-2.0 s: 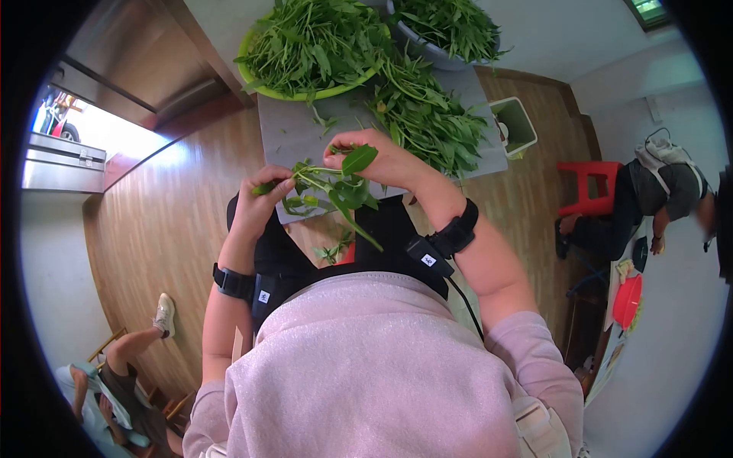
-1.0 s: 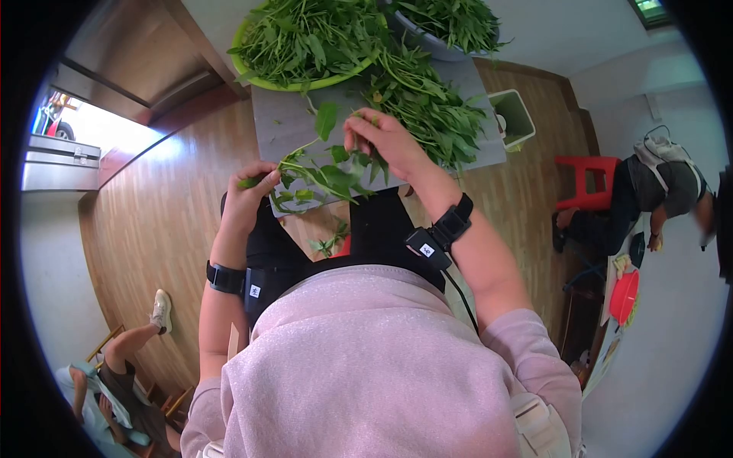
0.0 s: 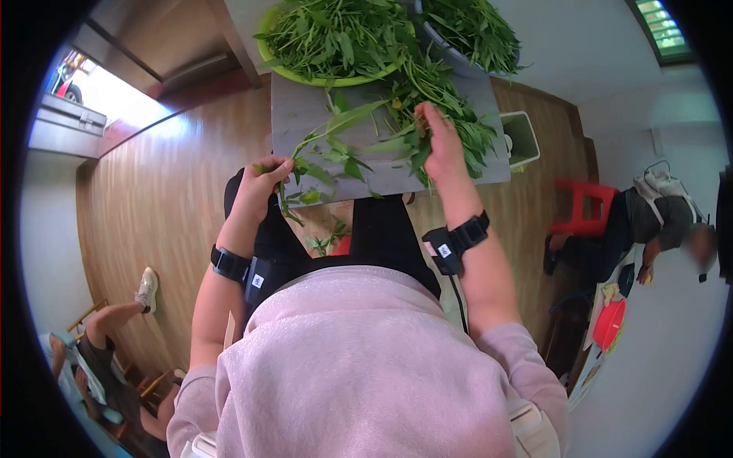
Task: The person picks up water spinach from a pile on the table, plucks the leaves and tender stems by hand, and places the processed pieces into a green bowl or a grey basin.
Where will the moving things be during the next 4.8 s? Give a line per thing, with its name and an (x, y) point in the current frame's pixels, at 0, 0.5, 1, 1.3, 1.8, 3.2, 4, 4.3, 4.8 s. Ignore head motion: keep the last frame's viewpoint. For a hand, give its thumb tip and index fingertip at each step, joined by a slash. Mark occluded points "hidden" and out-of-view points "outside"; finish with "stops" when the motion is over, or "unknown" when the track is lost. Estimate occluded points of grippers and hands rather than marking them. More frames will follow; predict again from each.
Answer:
leafy water spinach stalk: (315, 147) (308, 161) (306, 158) (306, 151) (309, 155) (312, 163) (309, 168) (321, 167) (317, 157)
handful of plucked water spinach leaves: (412, 142) (385, 151) (354, 163) (395, 146) (369, 156) (346, 198) (379, 183) (365, 200) (397, 148)
left hand: (291, 163)/(293, 165) (298, 164)/(299, 168) (296, 164)/(298, 168) (290, 162)/(292, 164) (293, 164)/(295, 166) (303, 164)/(309, 167) (292, 163)/(298, 164) (312, 161)/(317, 164) (304, 161)/(309, 164)
right hand: (430, 103)/(419, 109) (327, 140)/(336, 135) (339, 126)/(336, 127) (375, 96)/(366, 100) (342, 126)/(337, 119) (318, 160)/(314, 163) (363, 143)/(358, 146) (322, 173)/(321, 177) (402, 109)/(397, 116)

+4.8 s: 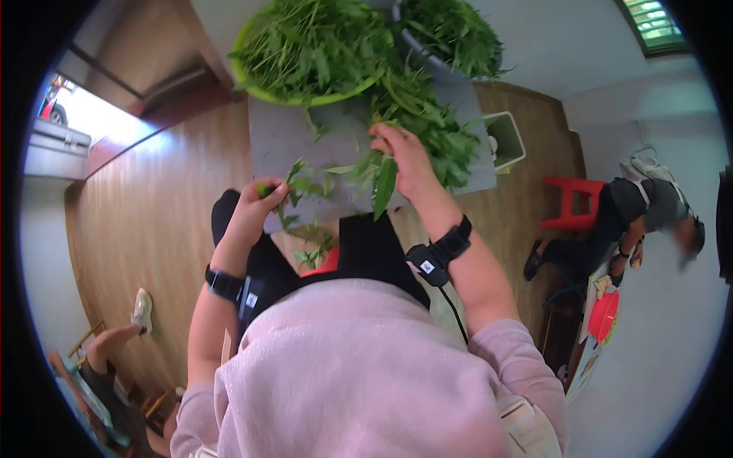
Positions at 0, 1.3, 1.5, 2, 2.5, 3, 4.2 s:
leafy water spinach stalk: (298, 183) (294, 165) (313, 154) (308, 165) (297, 174) (292, 135) hidden
handful of plucked water spinach leaves: (378, 169) (461, 10) hidden hidden hidden hidden hidden
left hand: (285, 188)/(290, 191) (285, 167)/(288, 167) (304, 163)/(306, 160) (289, 185)/(279, 156) (290, 210)/(285, 183) (279, 172)/(278, 156) (267, 91)/(250, 59)
right hand: (382, 129)/(377, 136) (453, 11)/outside (379, 93)/(369, 88) (355, 154)/(344, 149) (360, 153)/(348, 153) (408, 154)/(386, 153) (436, 118)/(441, 111)

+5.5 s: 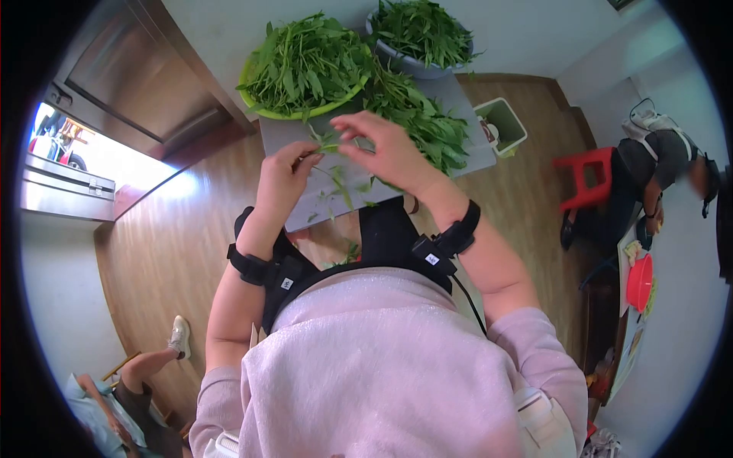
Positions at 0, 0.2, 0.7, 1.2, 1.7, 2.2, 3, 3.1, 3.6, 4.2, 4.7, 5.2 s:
thin water spinach stalk: (330, 149) (335, 173) (332, 189) (330, 193) (329, 180) (326, 179) (320, 176) (316, 175) (319, 186) (320, 172) (303, 170) (295, 170)
small bunch of plucked water spinach leaves: hidden hidden hidden hidden hidden (375, 186) (373, 179) (379, 162) hidden hidden (402, 162) (402, 162)
left hand: (318, 160)/(316, 145) (300, 177)/(300, 171) (301, 188)/(302, 181) (298, 189)/(300, 181) (305, 192)/(304, 186) (303, 190)/(300, 184) (302, 194)/(300, 191) (299, 194)/(297, 191) (306, 197)/(305, 195) (305, 192)/(306, 190) (292, 190)/(295, 189) (290, 185)/(297, 187)
right hand: (351, 147)/(340, 124) (380, 148)/(376, 142) (358, 183)/(352, 180) (358, 196)/(354, 185) (356, 180)/(351, 178) (382, 148)/(375, 148) (364, 154)/(359, 160) (381, 134)/(372, 142) (333, 183)/(333, 179) (343, 163)/(340, 169) (395, 125)/(388, 131) (392, 125)/(384, 129)

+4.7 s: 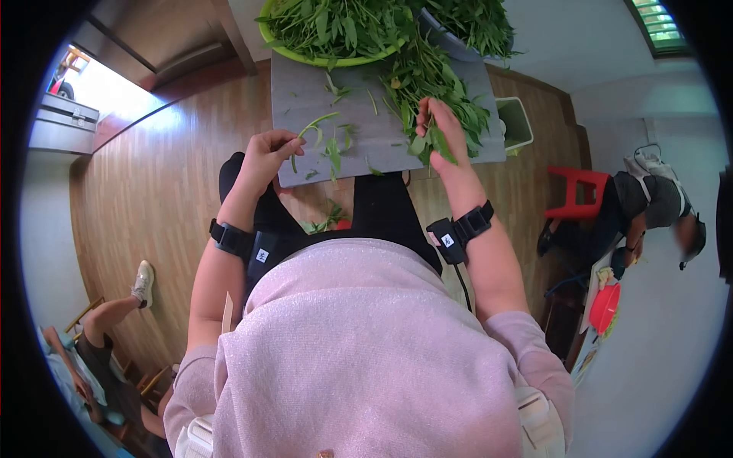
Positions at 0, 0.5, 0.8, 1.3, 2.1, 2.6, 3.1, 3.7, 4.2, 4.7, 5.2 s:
water spinach stalk with yellowed leaves: hidden hidden hidden hidden hidden hidden hidden (448, 64) (458, 54) (425, 64) (358, 96)
small bunch of plucked water spinach leaves: (431, 140) (427, 140) (393, 150) (429, 119) outside hidden hidden hidden hidden hidden hidden
left hand: (300, 144)/(303, 143) (299, 138)/(305, 141) (319, 132)/(323, 134) (320, 139)/(321, 140) (300, 133)/(300, 133) outside outside outside (279, 76)/(281, 63) (355, 75)/(364, 56) (339, 110)/(338, 100)
right hand: (433, 100)/(423, 103) (426, 98)/(416, 100) (369, 107)/(360, 115) (425, 82)/(417, 88) outside (495, 44)/(492, 41) (460, 85)/(457, 81) (451, 74)/(458, 70) (472, 71)/(473, 67) (461, 68)/(460, 62) (374, 100)/(370, 89)

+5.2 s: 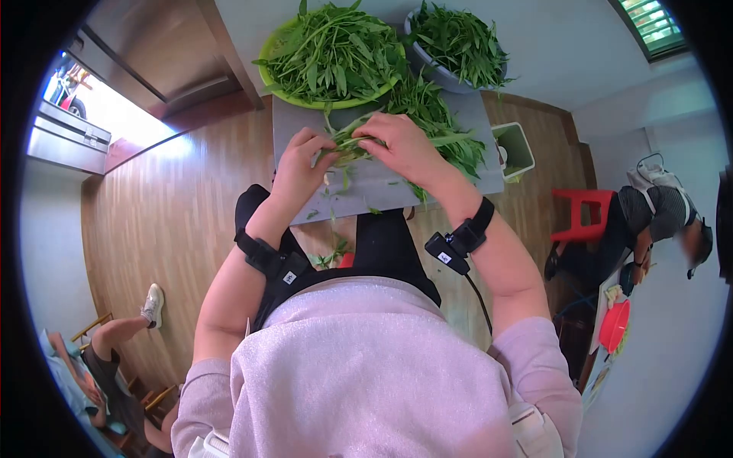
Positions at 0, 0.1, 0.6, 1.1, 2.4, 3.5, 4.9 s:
water spinach stalk with yellowed leaves: (349, 142) (346, 144) (343, 149) (342, 151) (354, 166) stops
left hand: (333, 156)/(332, 146) (328, 156)/(327, 149) (325, 159)/(323, 155) (320, 161)/(317, 157) (332, 169)/(332, 164) (327, 167)/(325, 162) (327, 168)/(325, 165)
right hand: (364, 147)/(360, 136) (368, 140)/(365, 127) (365, 161)/(357, 148) (377, 156)/(372, 143) (371, 141)/(367, 135) (403, 154)/(402, 151) (403, 146)/(402, 142)

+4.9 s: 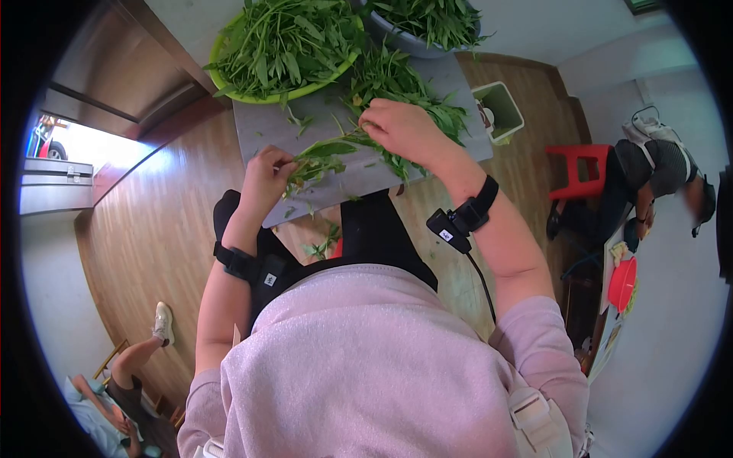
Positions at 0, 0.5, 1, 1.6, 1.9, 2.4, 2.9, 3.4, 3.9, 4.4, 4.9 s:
water spinach stalk with yellowed leaves: (321, 155) (308, 143) (301, 139) (274, 144) (262, 142) (267, 138) (280, 139) (274, 107) (280, 27) hidden hidden
small water spinach sprig: hidden (421, 141) (478, 32) (438, 20) hidden hidden hidden hidden hidden hidden hidden
left hand: (292, 165)/(290, 162) (283, 158)/(284, 155) (276, 159)/(279, 155) (264, 155)/(268, 151) (255, 157)/(262, 148) (255, 157)/(262, 152) (260, 153)/(269, 151) (254, 124)/(256, 123) (265, 28)/(257, 28) (259, 31)/(255, 21) (228, 127)/(226, 110)
right hand: (367, 129)/(366, 125) (417, 102)/(409, 104) (489, 6)/(480, 14) (446, 5)/(441, 2) (454, 89)/(448, 86) (418, 120)/(408, 120) (388, 142)/(379, 141) (341, 166)/(335, 164) (391, 173)/(384, 174) (395, 155)/(389, 156) (392, 142)/(394, 138)

